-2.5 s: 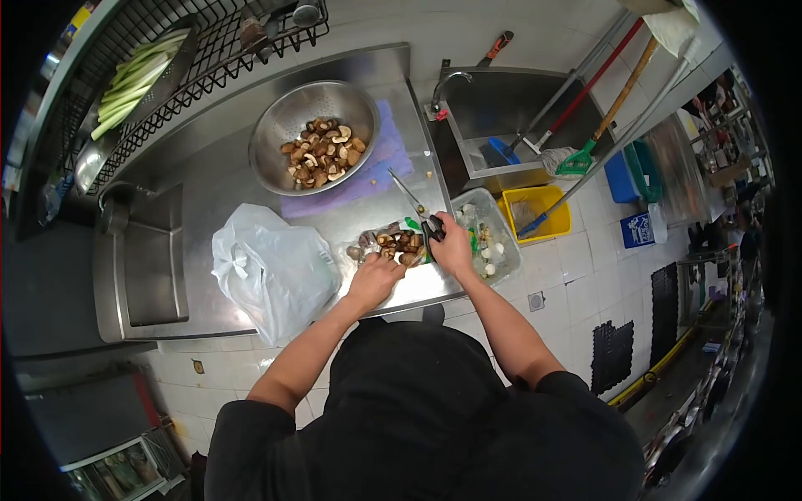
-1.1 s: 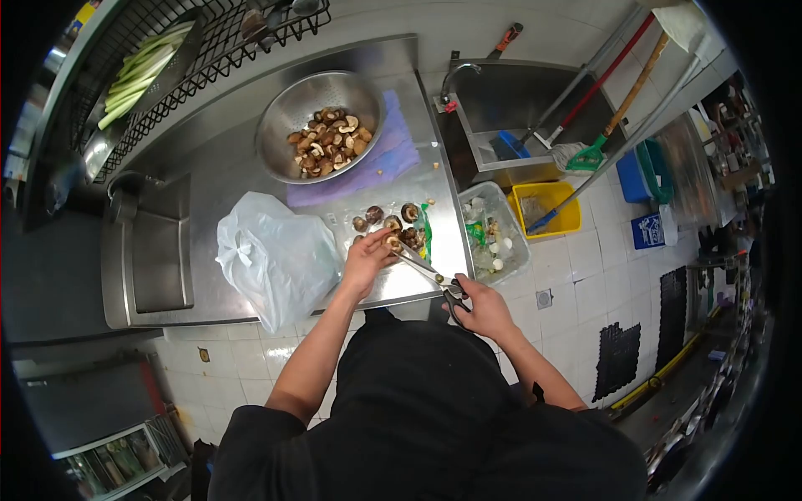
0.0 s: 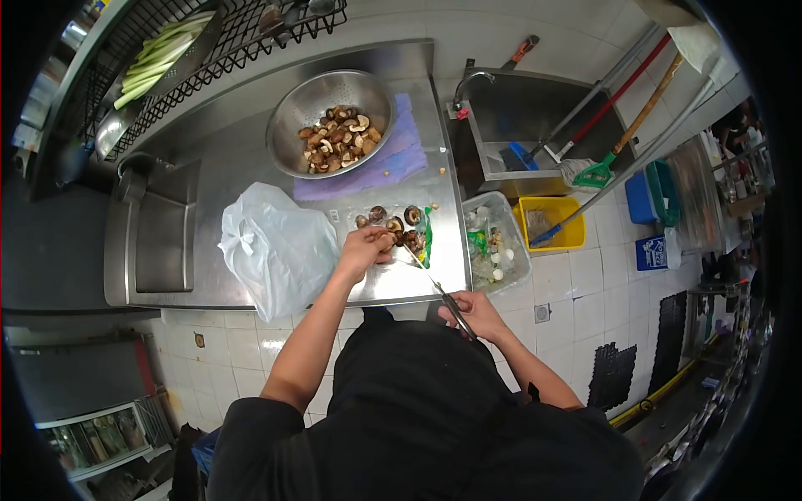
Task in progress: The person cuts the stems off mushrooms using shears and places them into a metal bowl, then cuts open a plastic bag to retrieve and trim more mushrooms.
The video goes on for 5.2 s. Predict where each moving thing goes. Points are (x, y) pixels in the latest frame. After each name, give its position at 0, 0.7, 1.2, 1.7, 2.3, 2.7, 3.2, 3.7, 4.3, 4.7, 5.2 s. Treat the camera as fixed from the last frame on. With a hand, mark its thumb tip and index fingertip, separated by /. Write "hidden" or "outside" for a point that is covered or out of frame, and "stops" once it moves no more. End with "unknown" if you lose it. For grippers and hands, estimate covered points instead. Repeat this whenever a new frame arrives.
black-handled kitchen shears: (440, 289) (425, 280) (424, 279) (426, 276) (364, 183) (454, 222) (453, 219) (443, 218) (423, 256) (429, 267) (433, 279)
brown shiitake mushroom: (388, 239) (388, 241) (388, 238) (388, 239) (317, 140) hidden hidden hidden hidden hidden hidden
left hand: (388, 235)/(389, 228) (385, 239)/(382, 234) (386, 238)/(378, 233) (384, 240)/(383, 229) (316, 129)/(311, 129) (410, 253)/(415, 228) (416, 257)/(422, 235) (384, 232)/(384, 222) (369, 211)/(388, 217) (377, 214)/(389, 223) (384, 226)/(387, 236)
right hand: (438, 309)/(444, 305) (428, 303)/(436, 291) (414, 300)/(430, 287) (419, 297)/(424, 292) (355, 198)/(366, 199) (428, 243)/(449, 232) (436, 241)/(446, 225) (443, 245)/(455, 229) (417, 283)/(432, 255) (451, 294)/(450, 255) (437, 306)/(443, 291)

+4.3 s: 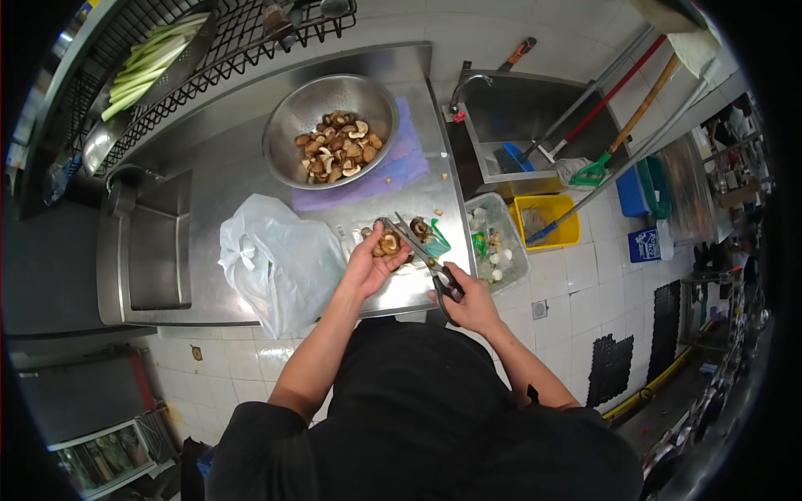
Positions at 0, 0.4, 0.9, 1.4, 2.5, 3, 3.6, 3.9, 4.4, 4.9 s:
black-handled kitchen shears: (434, 266) (438, 275) (441, 286) (401, 253) (377, 210) (436, 291) (404, 242) (359, 189) (422, 214) (425, 229)
large brown shiitake mushroom: (388, 244) (388, 252) (391, 255) (365, 196) (321, 174) hidden hidden hidden hidden hidden
brown shiitake mushroom: hidden hidden hidden hidden hidden (403, 246) (372, 189) (319, 148) hidden hidden
left hand: (376, 221)/(395, 226) (385, 225)/(396, 232) (391, 235)/(394, 245) (352, 195)/(352, 193) (298, 144)/(326, 153) (406, 233)/(403, 241) (363, 185)/(360, 176) (313, 136)/(316, 134) (392, 237)/(393, 238) (385, 256)/(376, 236)
right hand: (430, 293)/(442, 264) (462, 301)/(460, 263) (447, 313)/(451, 297) (395, 277)/(398, 260) (393, 241)/(398, 203) (437, 311)/(442, 305) (396, 263)/(399, 248) (352, 209)/(363, 208) (409, 237)/(416, 228) (435, 256)/(440, 233)

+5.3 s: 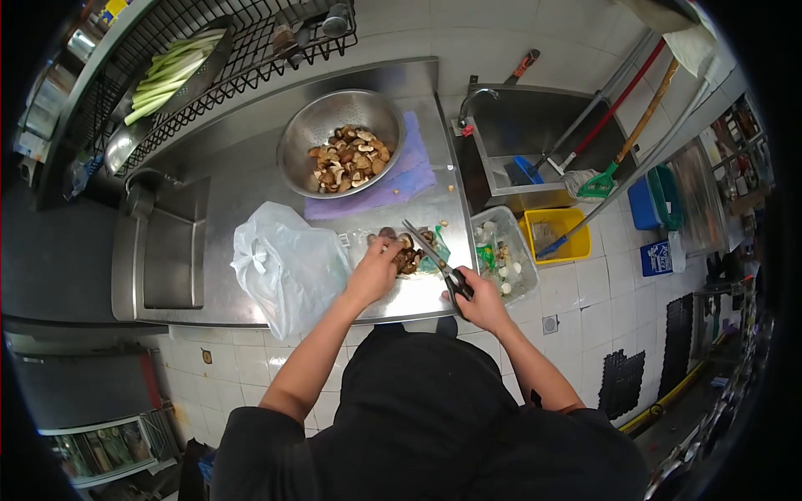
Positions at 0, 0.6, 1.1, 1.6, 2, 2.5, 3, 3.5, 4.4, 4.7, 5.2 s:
black-handled kitchen shears: (442, 266) (455, 286) (448, 286) (447, 296) (463, 307) (446, 290) (371, 194) (448, 237) (450, 279) (447, 278) (443, 278)
brown shiitake mushroom: (400, 256) (412, 254) (409, 255) (409, 261) (399, 257) (404, 244) (334, 152) hidden hidden hidden hidden
brown shiitake mushroom: hidden hidden hidden hidden hidden hidden hidden (423, 243) (404, 245) stops
left hand: (391, 263)/(401, 241) (415, 261)/(408, 245) (412, 266)/(411, 241) (415, 270)/(408, 253) (407, 256)/(401, 256) (405, 244)/(403, 234) (333, 147)/(326, 143) (414, 251)/(419, 242) (403, 227)/(408, 231) (400, 231)/(401, 235) (403, 235)/(405, 236)
right hand: (448, 291)/(454, 275) (456, 308)/(465, 292) (464, 314)/(471, 283) (458, 317)/(467, 306) (449, 310)/(456, 308) (441, 305)/(439, 301) (364, 209)/(371, 212) (441, 251)/(445, 259) (465, 307)/(473, 273) (463, 304)/(471, 267) (456, 302)/(461, 276)

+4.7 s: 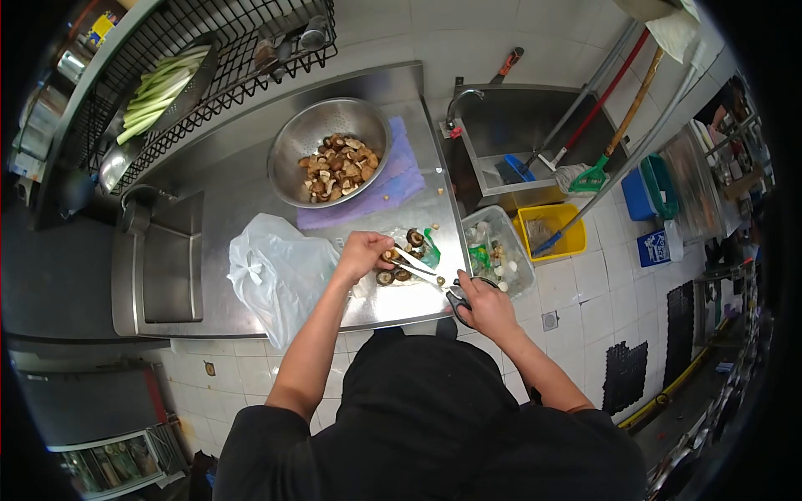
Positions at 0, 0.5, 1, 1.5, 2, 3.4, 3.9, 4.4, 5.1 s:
black-handled kitchen shears: (440, 281) (436, 280) (437, 286) (441, 286) (397, 250) (434, 294) (429, 288) (426, 298) (406, 255)
brown shiitake mushroom: (390, 254) (395, 254) (400, 250) (396, 252) (367, 205) hidden hidden hidden hidden
brown shiitake mushroom: hidden hidden hidden hidden hidden (383, 265) (389, 255) (385, 270) (330, 180)
left hand: (391, 237)/(393, 241) (394, 240)/(397, 241) (396, 244)/(396, 238) (391, 245)/(394, 241) (360, 206)/(356, 195) (383, 275)/(378, 262) (393, 268)/(394, 246) (388, 261)/(392, 260) (329, 168)/(323, 164)
right hand: (457, 306)/(463, 269) (450, 304)/(454, 277) (437, 315)/(454, 299) (439, 307)/(444, 304) (389, 271)/(393, 259) (435, 320)/(451, 309) (438, 315)/(449, 284) (432, 322)/(441, 308) (398, 274)/(403, 267)

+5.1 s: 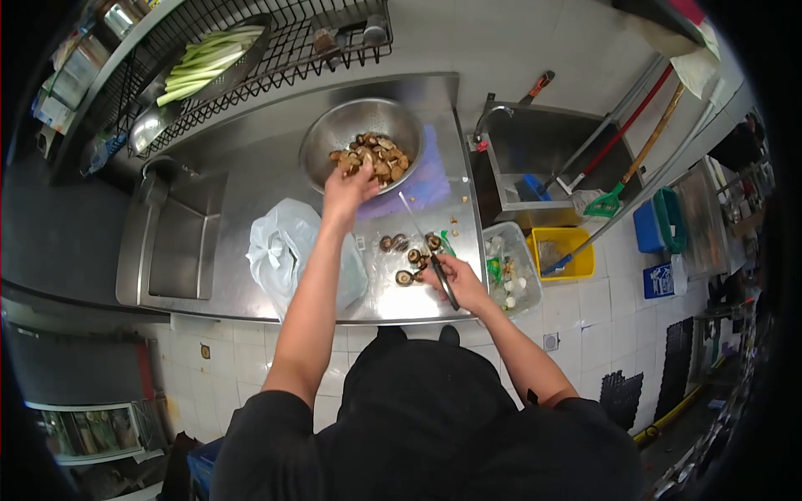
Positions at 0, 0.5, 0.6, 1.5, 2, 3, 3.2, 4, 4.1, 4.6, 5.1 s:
black-handled kitchen shears: (430, 253) (456, 285) (455, 296) (462, 301) (461, 302) (462, 299) (463, 293) (462, 303) (462, 304) (461, 300) (453, 294)
small brown shiitake mushroom: (403, 277) (396, 263) (394, 260) (403, 258) hidden hidden hidden hidden hidden hidden hidden
small brown shiitake mushroom: hidden hidden hidden hidden hidden (433, 256) (429, 255) (425, 276) (422, 275) (423, 265) (405, 260)
left hand: (366, 161)/(359, 157) (407, 276)/(404, 264) (405, 260)/(403, 257) (409, 259)/(406, 253) (423, 272)/(419, 259) (414, 258)/(412, 255) (419, 260)/(420, 245) (422, 276)/(421, 270) (422, 276)/(420, 268) (424, 261)/(423, 261) (417, 251)/(418, 256)
right hand: (422, 271)/(425, 265) (451, 311)/(459, 299) (452, 321)/(463, 303) (455, 318)/(462, 314) (461, 325)/(472, 316) (455, 317)/(463, 318) (457, 317)/(469, 315) (465, 327)/(480, 312) (466, 329)/(480, 312) (466, 324)/(479, 302) (465, 319)/(472, 292)

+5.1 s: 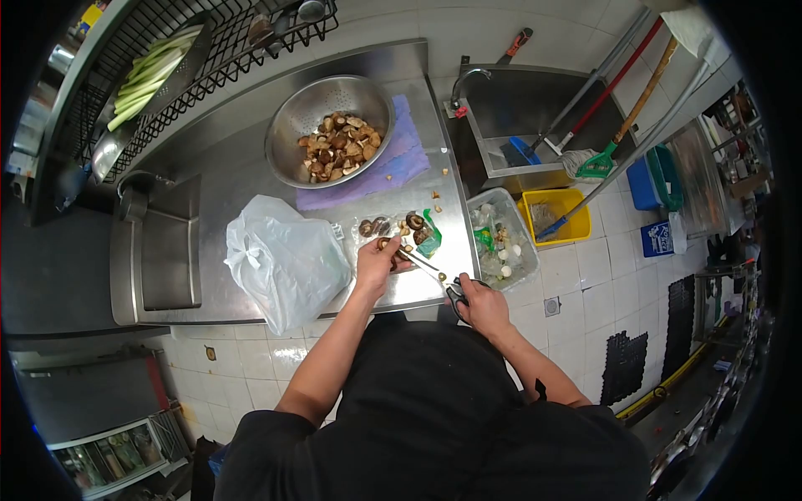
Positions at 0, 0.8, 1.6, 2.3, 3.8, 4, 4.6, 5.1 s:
black-handled kitchen shears: (441, 276) (459, 267) (437, 276) (446, 280) (460, 276) (452, 277) (442, 278) (445, 281)
small brown shiitake mushroom: (420, 235) (420, 235) (395, 245) (393, 257) hidden hidden hidden hidden
dark brown shiitake mushroom: (415, 222) (415, 222) (415, 222) (415, 222) (404, 235) (407, 247) (402, 250) (399, 246)
left hand: (398, 234)/(400, 239) (369, 171)/(374, 180) (395, 256)/(396, 234) (397, 247)/(394, 255) (411, 242)/(399, 219) (413, 259)/(399, 234) (398, 245)/(395, 238) (397, 236)/(398, 240)
right hand: (457, 301)/(462, 272) (452, 291)/(461, 286) (451, 301)/(459, 273) (441, 306)/(454, 299) (462, 302)/(477, 278) (466, 301)/(473, 271) (453, 300)/(463, 288) (436, 307)/(455, 300)

